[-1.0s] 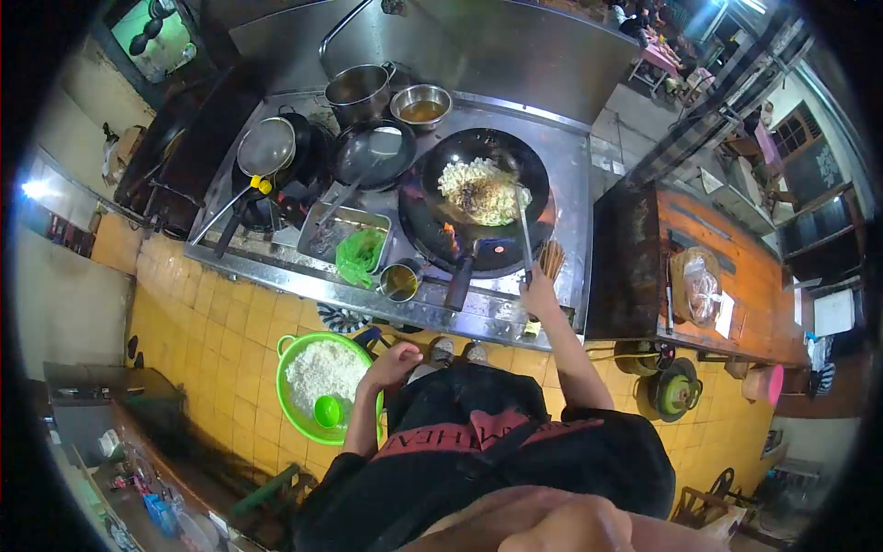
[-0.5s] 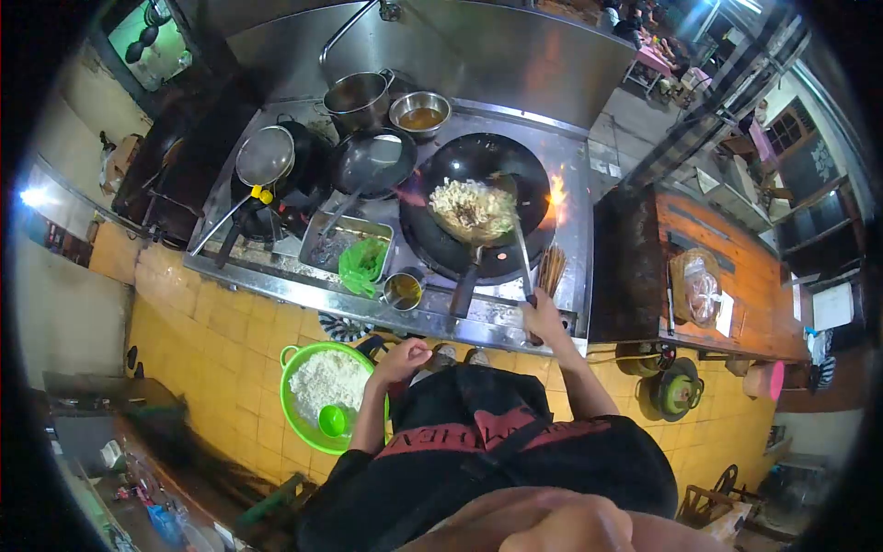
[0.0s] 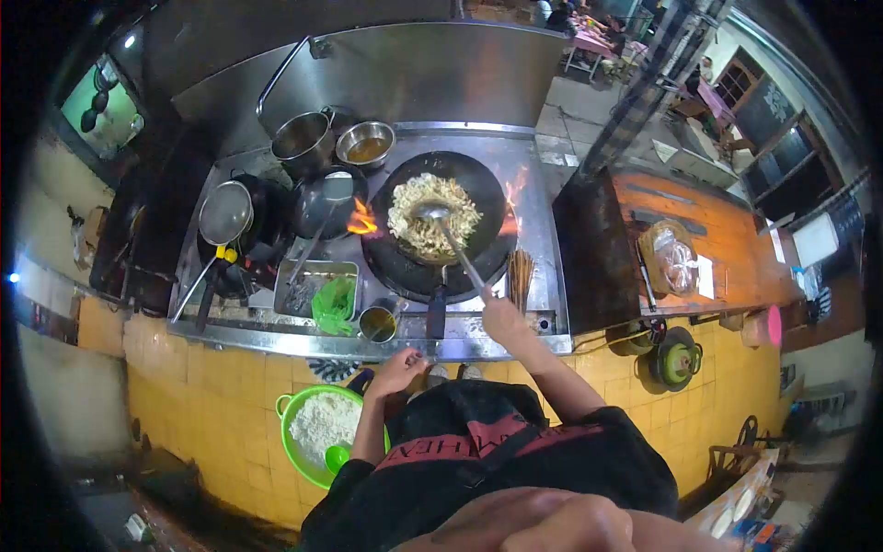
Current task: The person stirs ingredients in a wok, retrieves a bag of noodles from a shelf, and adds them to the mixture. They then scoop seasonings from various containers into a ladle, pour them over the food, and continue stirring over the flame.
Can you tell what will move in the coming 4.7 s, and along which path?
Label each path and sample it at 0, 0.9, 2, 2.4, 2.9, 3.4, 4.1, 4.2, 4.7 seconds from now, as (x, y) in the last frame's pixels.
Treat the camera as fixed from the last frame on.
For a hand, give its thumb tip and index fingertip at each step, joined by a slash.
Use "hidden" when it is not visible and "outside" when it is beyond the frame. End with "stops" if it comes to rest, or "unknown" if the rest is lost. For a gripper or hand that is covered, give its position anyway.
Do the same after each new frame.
long metal ladle: (454, 244) (469, 238) (488, 228) (475, 239) (468, 248) (486, 245) (459, 246) (478, 246) (502, 237)
left hand: (425, 360)/(419, 353) (425, 344)/(421, 340) (425, 353)/(416, 347) (427, 351)/(419, 344) (435, 347)/(426, 338) (439, 333)/(426, 328) (441, 323)/(429, 328) stops
right hand: (496, 305)/(495, 286) (501, 295)/(503, 284) (524, 283)/(527, 269) (523, 297)/(523, 289) (515, 294)/(515, 283) (538, 288)/(538, 272) (504, 295)/(502, 277) (526, 285)/(524, 267) (548, 279)/(552, 270)

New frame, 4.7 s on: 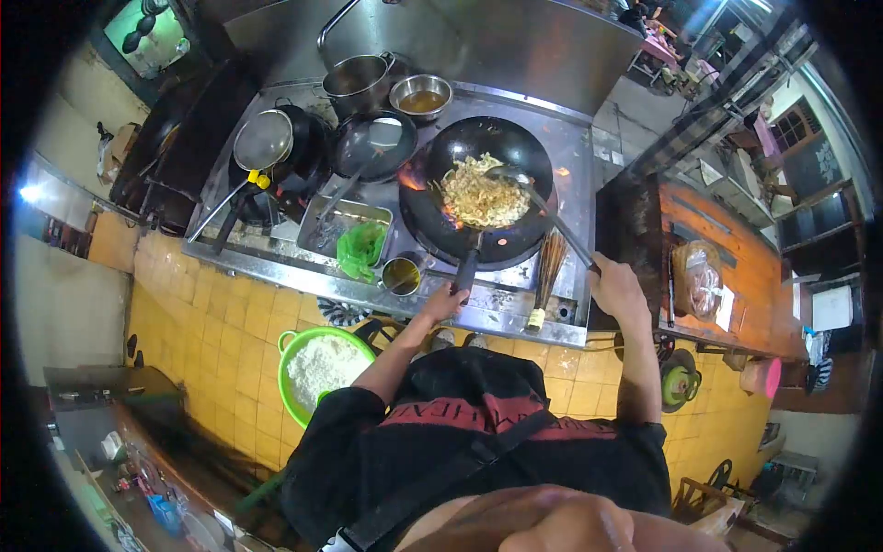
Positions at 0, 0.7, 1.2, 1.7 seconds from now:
long metal ladle: (550, 215) (510, 221) (501, 227) (518, 252)
large black wok with handle: (488, 177) (488, 176) (493, 183) (488, 207)
left hand: (468, 288)/(460, 290) (470, 287)/(464, 289) (490, 271)/(488, 276) (499, 303)/(496, 310)
right hand: (587, 268)/(592, 260) (543, 282)/(546, 269) (534, 285)/(539, 268) (560, 316)/(562, 294)

